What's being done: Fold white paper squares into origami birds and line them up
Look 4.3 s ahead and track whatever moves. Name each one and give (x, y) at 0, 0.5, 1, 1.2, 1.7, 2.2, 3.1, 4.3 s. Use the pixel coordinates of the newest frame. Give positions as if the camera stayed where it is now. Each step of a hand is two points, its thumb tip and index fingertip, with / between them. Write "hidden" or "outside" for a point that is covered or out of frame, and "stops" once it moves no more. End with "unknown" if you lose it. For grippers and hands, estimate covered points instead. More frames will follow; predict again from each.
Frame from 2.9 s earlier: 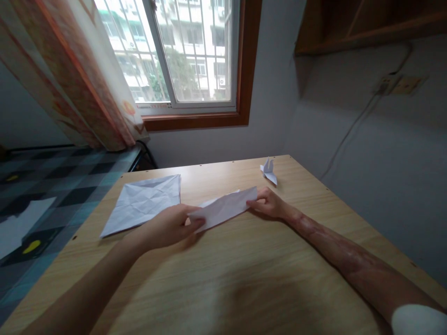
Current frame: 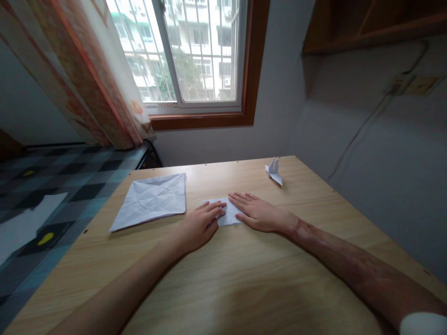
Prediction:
white origami paper sheet: (228, 211) (229, 211) (223, 206) (223, 207) (225, 199) (235, 208) (223, 211) (235, 205)
left hand: (215, 221)/(227, 216) (223, 223)/(228, 216) (227, 229)/(225, 223) (229, 232)/(221, 219) (209, 205)/(210, 210) (214, 213)/(215, 212) (213, 216)/(224, 206) (227, 214)/(227, 204)
right hand: (236, 216)/(226, 198) (234, 200)/(224, 195) (238, 206)/(230, 203) (238, 208)/(233, 207) (233, 202)/(235, 196) (237, 199)/(236, 188) (227, 228)/(219, 200) (249, 221)/(240, 204)

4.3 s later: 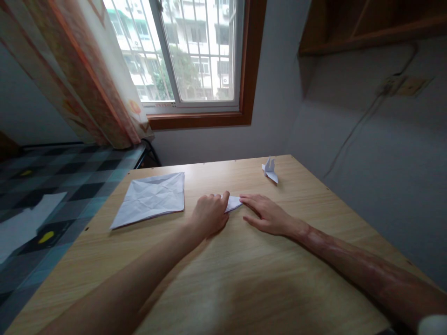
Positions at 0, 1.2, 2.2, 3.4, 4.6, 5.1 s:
white origami paper sheet: (232, 203) (225, 195) (214, 196) (223, 208) (226, 210) (226, 211)
left hand: (224, 211)/(224, 203) (214, 197)/(214, 198) (212, 192)/(210, 190) (211, 213)/(222, 197) (218, 218)/(222, 215) (217, 215)/(221, 212)
right hand: (245, 218)/(237, 202) (224, 196)/(225, 197) (219, 197)/(221, 195) (231, 210)/(221, 193) (228, 205)/(233, 197) (232, 206)/(230, 200)

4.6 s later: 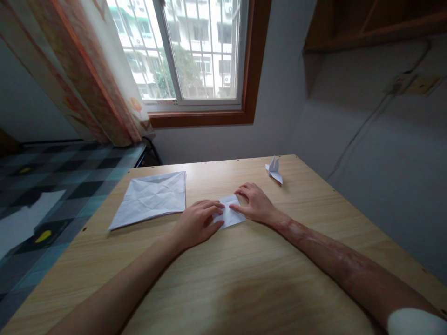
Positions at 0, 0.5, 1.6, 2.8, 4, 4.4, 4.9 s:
white origami paper sheet: (229, 211) (229, 212) (224, 210) (229, 205) (222, 203) (223, 204) (226, 207)
left hand: (221, 219)/(225, 216) (219, 216)/(223, 213) (225, 225)/(226, 215) (219, 205)/(215, 201) (221, 214)/(224, 212) (221, 213)/(223, 210) (224, 217)/(228, 204)
right hand: (231, 206)/(235, 198) (235, 207)/(233, 200) (234, 212)/(224, 211) (233, 200)/(230, 198) (230, 207)/(237, 202) (233, 205)/(229, 194) (230, 212)/(222, 192)

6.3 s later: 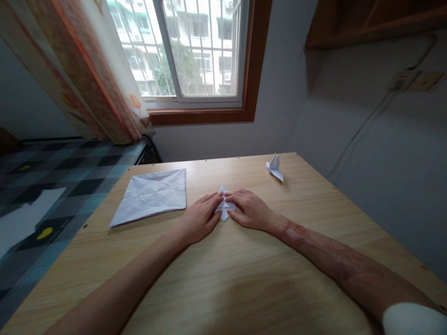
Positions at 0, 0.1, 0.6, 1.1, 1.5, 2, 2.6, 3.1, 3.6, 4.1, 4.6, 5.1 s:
white origami paper sheet: (223, 205) (224, 205) (223, 204) (223, 201) (222, 203) (224, 203) (227, 203) (227, 217) (226, 212) stops
left hand: (221, 213)/(227, 201) (222, 219)/(228, 199) (224, 220)/(226, 207) (221, 211)/(221, 214) (217, 209)/(222, 208) (213, 223)/(227, 216) (215, 215)/(225, 208) (220, 218)/(218, 218) (224, 223)/(221, 208) (227, 227)/(219, 208) stops
right hand: (229, 212)/(224, 204) (229, 217)/(222, 203) (227, 221)/(225, 210) (229, 211)/(231, 213) (231, 207)/(230, 210) (238, 212)/(228, 216) (237, 205)/(224, 198) (234, 207)/(239, 207) (231, 209)/(231, 199) (234, 204)/(232, 199) (235, 200)/(234, 204) (231, 206)/(231, 202)

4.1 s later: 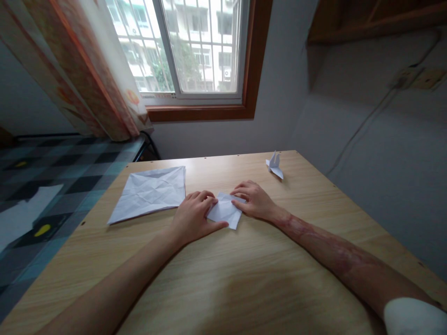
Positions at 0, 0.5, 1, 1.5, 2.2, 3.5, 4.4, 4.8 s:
left hand: (226, 225)/(218, 206) (227, 224)/(219, 205) (227, 223)/(220, 205) (226, 221)/(221, 205) (217, 212)/(222, 211) (221, 217)/(222, 211) (214, 200)/(214, 202) (206, 191)/(209, 189)
right hand: (233, 201)/(231, 197) (234, 198)/(233, 201) (231, 203)/(230, 199) (234, 197)/(238, 200) (229, 213)/(227, 211) (233, 221)/(221, 214) (231, 207)/(221, 197) (229, 213)/(220, 207)

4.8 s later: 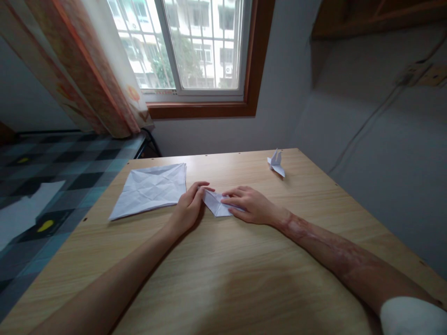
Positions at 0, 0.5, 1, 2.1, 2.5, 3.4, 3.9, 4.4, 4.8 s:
white origami paper sheet: (219, 205) (219, 204) (224, 206) (226, 208) (225, 207) (226, 210) (225, 211) (228, 200) (224, 201)
left hand: (206, 188)/(210, 186) (210, 200)/(213, 198) (223, 211)/(222, 210) (219, 210)/(224, 210) (220, 214)/(225, 213) (221, 208)/(222, 207) (222, 210)/(221, 207) (217, 194)/(214, 190) (221, 196)/(218, 189)
right hand: (230, 210)/(220, 204) (233, 211)/(227, 208) (228, 211)/(236, 211) (230, 208)/(227, 209) (230, 212)/(229, 211) (227, 207)/(225, 203) (226, 211)/(225, 206) (230, 193)/(229, 187) (228, 197)/(227, 193)

